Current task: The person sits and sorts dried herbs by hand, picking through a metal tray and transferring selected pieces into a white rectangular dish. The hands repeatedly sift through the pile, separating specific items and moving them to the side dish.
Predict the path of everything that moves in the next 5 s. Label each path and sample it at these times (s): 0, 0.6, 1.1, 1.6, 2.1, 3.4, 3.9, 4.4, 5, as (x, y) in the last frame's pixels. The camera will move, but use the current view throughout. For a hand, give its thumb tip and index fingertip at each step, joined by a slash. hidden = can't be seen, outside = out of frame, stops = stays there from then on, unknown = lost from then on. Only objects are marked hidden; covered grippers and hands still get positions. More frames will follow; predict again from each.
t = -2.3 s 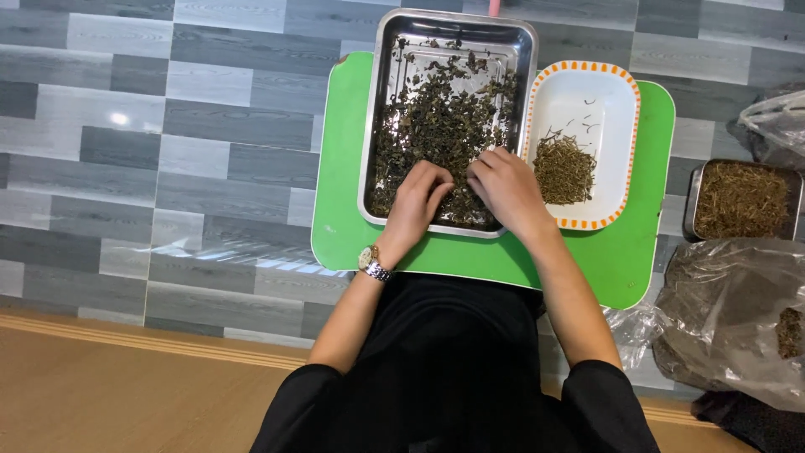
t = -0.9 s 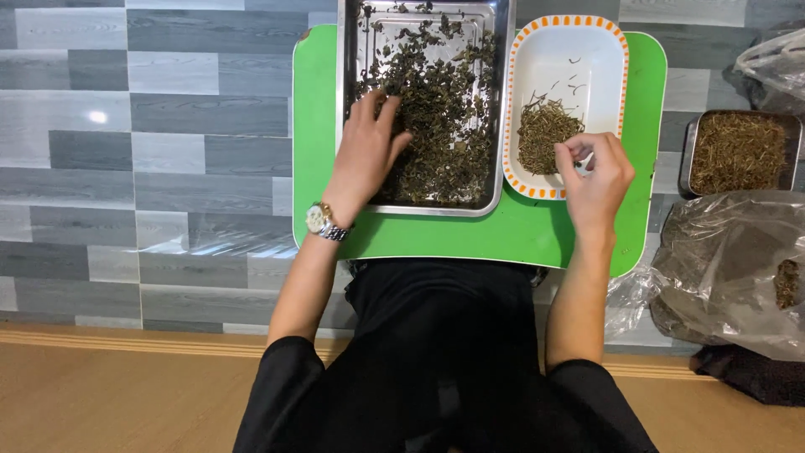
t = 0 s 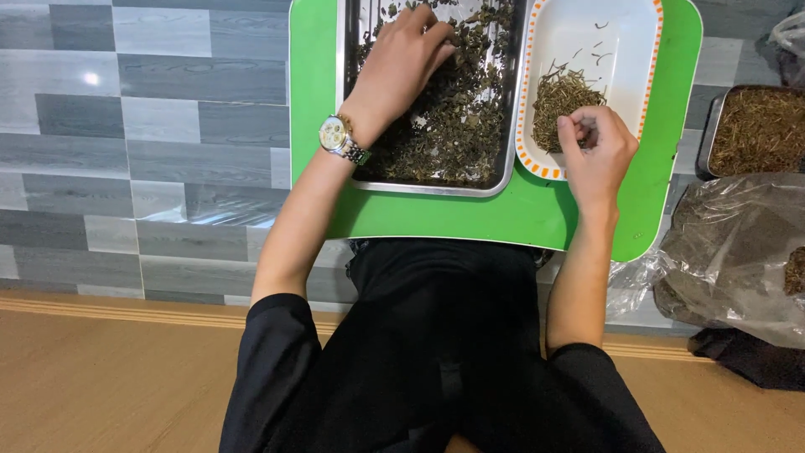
left hand: (451, 49)/(444, 38) (426, 112)/(424, 104) (431, 104)/(418, 109) (442, 126)/(428, 127) (441, 142)/(435, 144) (410, 79)/(429, 68) (414, 79)/(429, 74) (411, 79)/(439, 62) (415, 84)/(434, 75)
right hand: (567, 118)/(571, 124) (565, 119)/(570, 125) (562, 119)/(567, 125) (455, 135)/(457, 123) (458, 143)/(457, 144) (569, 117)/(569, 137) stops

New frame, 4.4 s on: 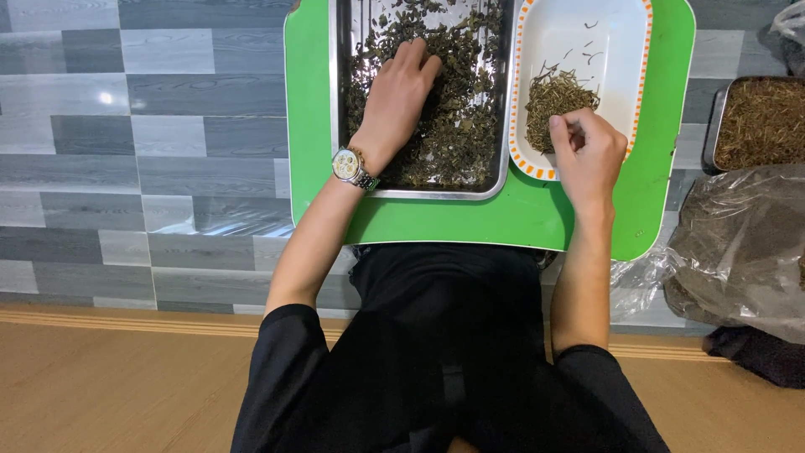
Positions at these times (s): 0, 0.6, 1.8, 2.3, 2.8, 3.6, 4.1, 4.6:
left hand: (402, 86)/(428, 68) (406, 90)/(425, 81) (389, 109)/(391, 109) (399, 118)/(397, 104) (415, 103)/(416, 79) (415, 88)/(412, 88) (399, 84)/(395, 81) (423, 107)/(409, 80)
right hand: (557, 116)/(560, 135) (557, 117)/(560, 136) (462, 90)/(449, 81) (441, 92)/(442, 81) (439, 97)/(439, 79) (438, 91)/(439, 87) (438, 113)/(444, 62) (434, 97)/(437, 64)

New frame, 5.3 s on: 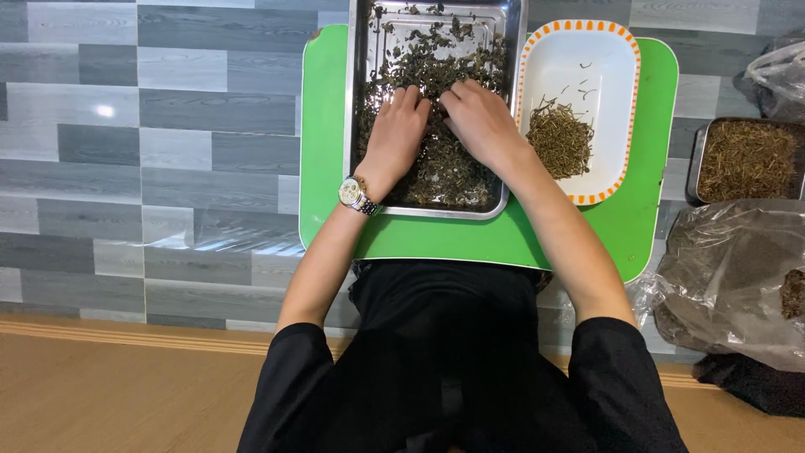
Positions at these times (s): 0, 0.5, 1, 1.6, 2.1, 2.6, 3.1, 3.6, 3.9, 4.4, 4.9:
pile of dark dried herb leaves: (431, 126) (434, 124) (433, 123) (437, 124) (436, 124) (438, 124) (443, 111) (445, 113) (438, 116) stops
left hand: (406, 125)/(420, 112) (433, 126)/(431, 124) (431, 121)/(416, 124) (434, 126)/(427, 108) (437, 113)/(425, 110) (451, 81)/(439, 65) (456, 114)/(459, 111) (450, 166)/(449, 165) (448, 163)/(448, 158) (445, 161)/(445, 152) (462, 158)/(463, 159)
right hand: (453, 123)/(449, 104) (447, 124)/(454, 121) (468, 122)/(468, 122) (475, 112)/(483, 103) (467, 114)/(472, 108) (467, 128)/(472, 124) (504, 134)/(505, 132) (457, 158)/(461, 154) (451, 156)/(453, 151) (453, 153)/(451, 152) (469, 151)/(470, 146)

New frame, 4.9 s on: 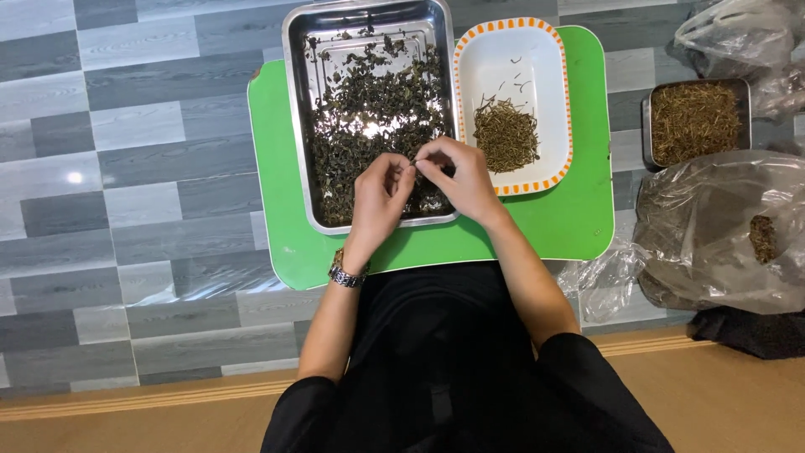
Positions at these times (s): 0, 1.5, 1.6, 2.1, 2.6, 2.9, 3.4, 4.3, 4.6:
left hand: (410, 169)/(411, 169) (381, 183)/(371, 174) stops
right hand: (416, 161)/(415, 156) (404, 117)/(408, 120) (405, 114)/(406, 116) (406, 114)/(404, 112) (405, 123)/(403, 113) (402, 119)/(401, 109) (402, 118)/(404, 115) (401, 105)/(407, 109) (397, 111)/(406, 113)

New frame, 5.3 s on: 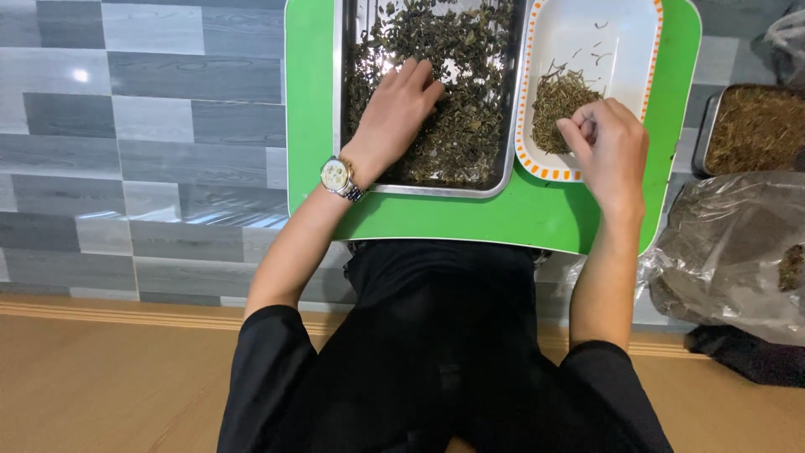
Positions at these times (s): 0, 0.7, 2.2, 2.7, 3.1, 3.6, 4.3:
left hand: (416, 106)/(429, 94) (432, 99)/(438, 95) (408, 154)/(403, 126) (376, 134)/(409, 105) (407, 120)/(408, 101) (423, 124)/(422, 95) (415, 150)/(412, 123)
right hand: (562, 121)/(578, 132) (541, 126)/(553, 141) (452, 129)/(438, 118) (457, 95)/(457, 74) (439, 117)/(443, 86) (457, 113)/(450, 100) (424, 107)/(422, 94)

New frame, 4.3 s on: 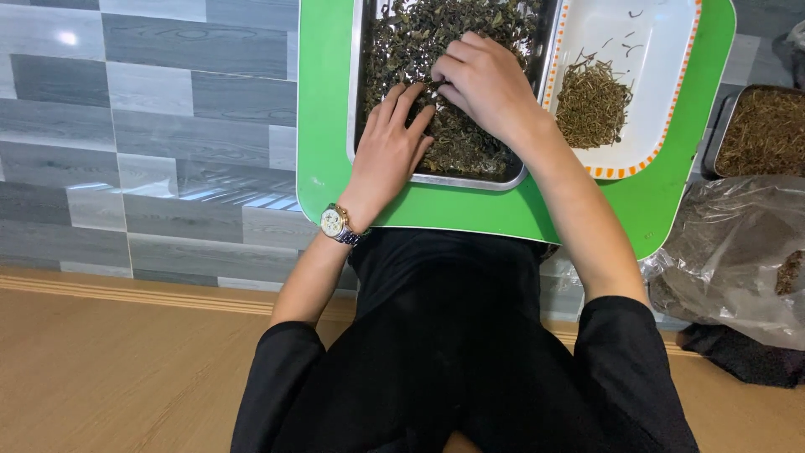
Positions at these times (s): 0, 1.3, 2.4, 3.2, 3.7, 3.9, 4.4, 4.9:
pile of dark dried herb leaves: (449, 86) (451, 82) (454, 78) (452, 82) (450, 75) stops
left hand: (431, 136)/(430, 107) (464, 105)/(455, 103) (456, 120)/(461, 124) (447, 86)/(451, 72) (445, 75)/(453, 70) (456, 74)/(458, 71) (451, 73)/(452, 69) (443, 71)/(448, 63)
right hand: (442, 91)/(441, 77) (466, 98)/(474, 101) (476, 121)/(480, 119) (594, 120)/(597, 112) (585, 117)/(588, 114) (577, 120)/(582, 116) (567, 117)/(568, 118) (548, 124)/(550, 127)

